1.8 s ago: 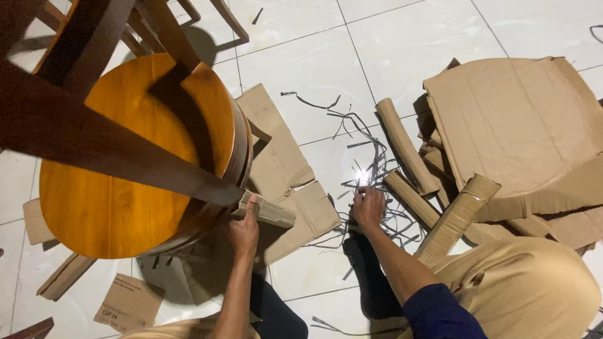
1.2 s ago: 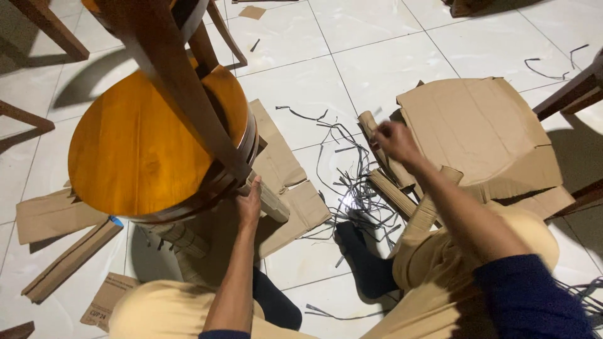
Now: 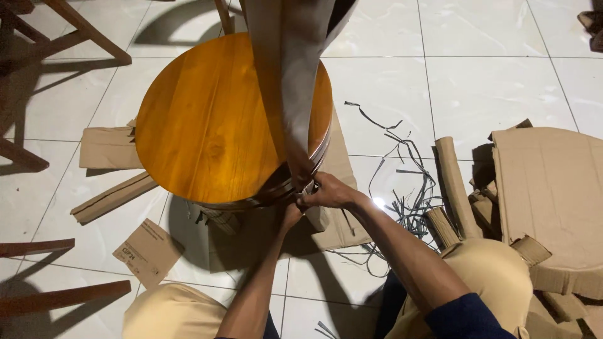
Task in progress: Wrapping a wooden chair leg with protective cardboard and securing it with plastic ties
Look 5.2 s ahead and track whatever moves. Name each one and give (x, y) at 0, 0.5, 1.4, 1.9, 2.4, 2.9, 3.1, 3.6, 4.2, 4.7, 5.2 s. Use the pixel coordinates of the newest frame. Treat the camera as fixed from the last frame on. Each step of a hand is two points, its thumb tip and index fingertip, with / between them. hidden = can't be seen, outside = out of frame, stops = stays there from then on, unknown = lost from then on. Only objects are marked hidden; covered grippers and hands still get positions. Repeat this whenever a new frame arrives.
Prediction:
black plastic tie: (309, 188) (299, 187) (343, 190) (352, 212) (355, 229) (310, 185) (307, 186) (298, 199) (299, 192) stops
left hand: (303, 209)/(301, 210) (281, 195)/(275, 184) (307, 195)/(290, 194) (309, 198)/(286, 191) (310, 197)/(288, 194) (311, 196)/(292, 198) (309, 197)/(293, 196) (305, 208)/(300, 205) (283, 198)/(282, 202) (262, 224)/(271, 200) (275, 203)/(280, 189)
right hand: (302, 199)/(304, 189) (296, 196)/(296, 181) (348, 165)/(347, 163) (360, 196)/(368, 205) (361, 203)/(373, 218) (315, 184)/(312, 185) (313, 191)/(307, 188) (296, 202)/(296, 183) (290, 202)/(298, 192) stops

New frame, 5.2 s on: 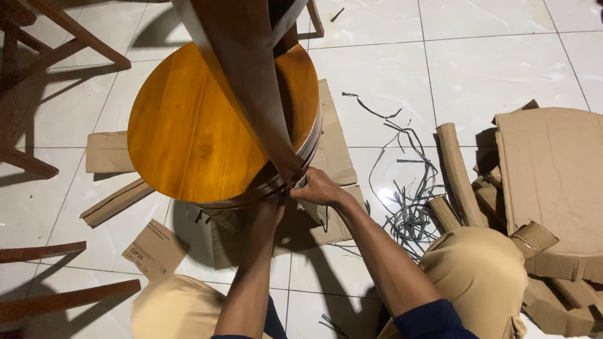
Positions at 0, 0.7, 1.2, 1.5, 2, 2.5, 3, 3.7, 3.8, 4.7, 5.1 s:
black plastic tie: (296, 187) (340, 192) (349, 205) (365, 217) (304, 183) (300, 191) (295, 200) stops
left hand: (274, 200)/(278, 186) (284, 193)/(273, 184) (291, 200)/(286, 196) (307, 196)/(296, 202) (308, 198)/(297, 196) (304, 202)/(300, 197) (292, 209)/(294, 211) (280, 203)/(276, 207) (282, 206)/(276, 208) (275, 199)/(273, 200) (277, 203)/(276, 213)
right hand: (289, 198)/(294, 187) (339, 171)/(331, 172) (352, 197)/(363, 195) (370, 197)/(370, 209) (312, 186)/(308, 182) (300, 203)/(298, 189) (284, 211)/(294, 197) (286, 212)/(294, 201) (285, 212)/(294, 201) (288, 212)/(293, 197) (289, 212)/(294, 196)

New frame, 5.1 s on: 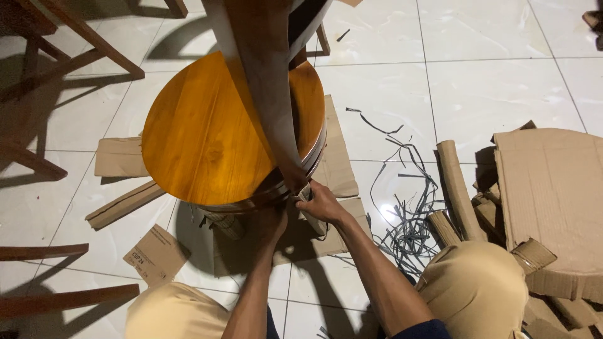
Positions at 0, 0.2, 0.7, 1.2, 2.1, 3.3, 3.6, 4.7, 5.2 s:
black plastic tie: (298, 198) (300, 198) (299, 199) (301, 202) (300, 209) (294, 205) (303, 207) (305, 207) (310, 199)
left hand: (283, 201)/(281, 211) (289, 203)/(288, 212) (297, 206)/(299, 209) (300, 209)/(302, 218) (298, 215)/(299, 224) (304, 216)/(306, 224) (303, 214)/(307, 222) (303, 205)/(304, 212) (285, 205)/(289, 201)
right hand: (294, 208)/(300, 194) (295, 208)/(301, 194) (302, 203)/(313, 195) (308, 208)/(310, 204) (305, 216)/(306, 215) (305, 205)/(297, 199) (302, 209)/(294, 204) (305, 212)/(305, 212) (323, 191)/(318, 198)

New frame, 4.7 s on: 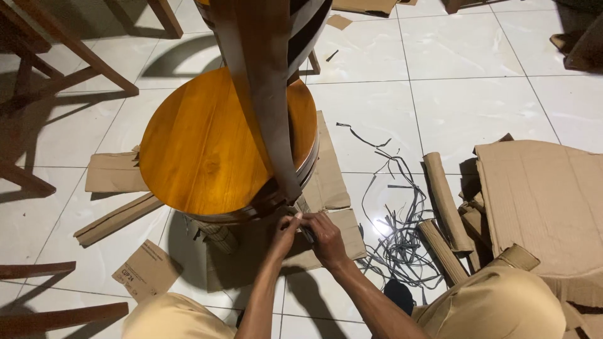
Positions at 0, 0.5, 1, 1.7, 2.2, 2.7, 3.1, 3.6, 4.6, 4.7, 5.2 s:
black plastic tie: (300, 219) (304, 211) (305, 214) (309, 207) (306, 216) (302, 213) (302, 216) stops
left hand: (298, 217)/(298, 225) (280, 217)/(284, 214) (277, 232)/(280, 229) (289, 223)/(287, 229) (292, 218)/(296, 222) (309, 219)/(304, 227) (301, 217)/(297, 223) (297, 213)/(302, 222) (296, 213)/(298, 221) stops
right hand: (301, 225)/(300, 224) (317, 204)/(312, 210) (317, 197)/(313, 205) (316, 201)/(315, 203) (311, 210)/(314, 211) (303, 220)/(305, 218) (306, 218)/(305, 220) (301, 218)/(299, 218) stops

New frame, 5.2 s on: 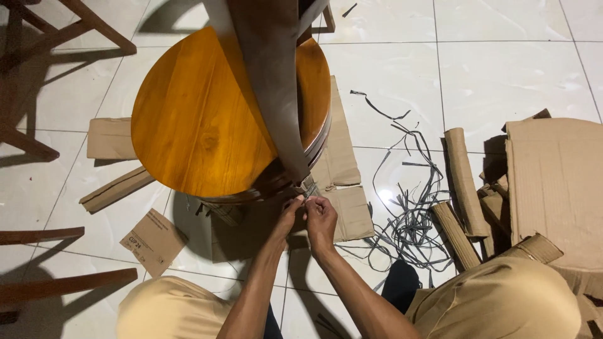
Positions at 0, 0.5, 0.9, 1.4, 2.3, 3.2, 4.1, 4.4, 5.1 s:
black plastic tie: (305, 198) (302, 193) (304, 195) (307, 190) (306, 190) (311, 185) stops
black plastic tie: hidden hidden hidden hidden hidden (373, 219) (403, 185) (318, 173) (311, 199)
left hand: (305, 197)/(302, 204) (303, 200)/(295, 209) (303, 201)/(302, 198) (293, 199)/(296, 207) (284, 200)/(285, 202) (308, 229)/(306, 225) (295, 212)/(290, 213) (283, 202)/(280, 205) (295, 207)/(291, 207)
right hand: (309, 202)/(308, 199) (307, 194)/(304, 196) (307, 195)/(305, 199) (316, 189)/(314, 195) (319, 184)/(319, 188) (375, 225)/(372, 223) (407, 183)/(409, 180) (329, 179)/(324, 176) (326, 194)/(324, 191)

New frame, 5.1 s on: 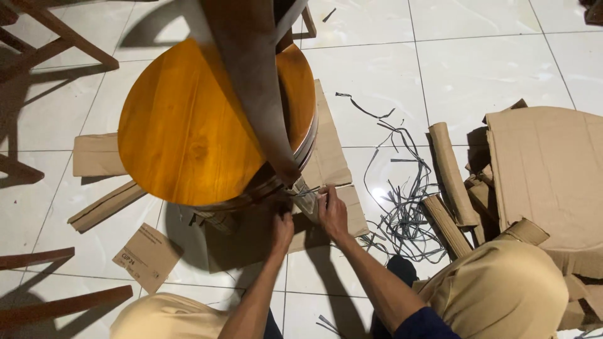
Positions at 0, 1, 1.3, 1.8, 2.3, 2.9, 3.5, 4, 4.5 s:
black plastic tie: (305, 203) (297, 212) (299, 216) (288, 218) (279, 220) (294, 222) (291, 214) (299, 209) (301, 212)
left hand: (290, 212)/(286, 212) (303, 225)/(307, 219) (297, 237)/(302, 236) (286, 241)/(291, 240) (273, 231)/(279, 228) (279, 223)/(284, 221) (301, 226)/(303, 224) (291, 211)/(298, 199) (299, 206)/(300, 212)
right hand: (320, 197)/(318, 194) (308, 216)/(305, 209) (312, 205)/(308, 198) (310, 208)/(306, 204) (314, 205)/(308, 201) (308, 219)/(304, 215) (304, 217)/(293, 209) (302, 217)/(296, 214) (307, 221)/(298, 211)

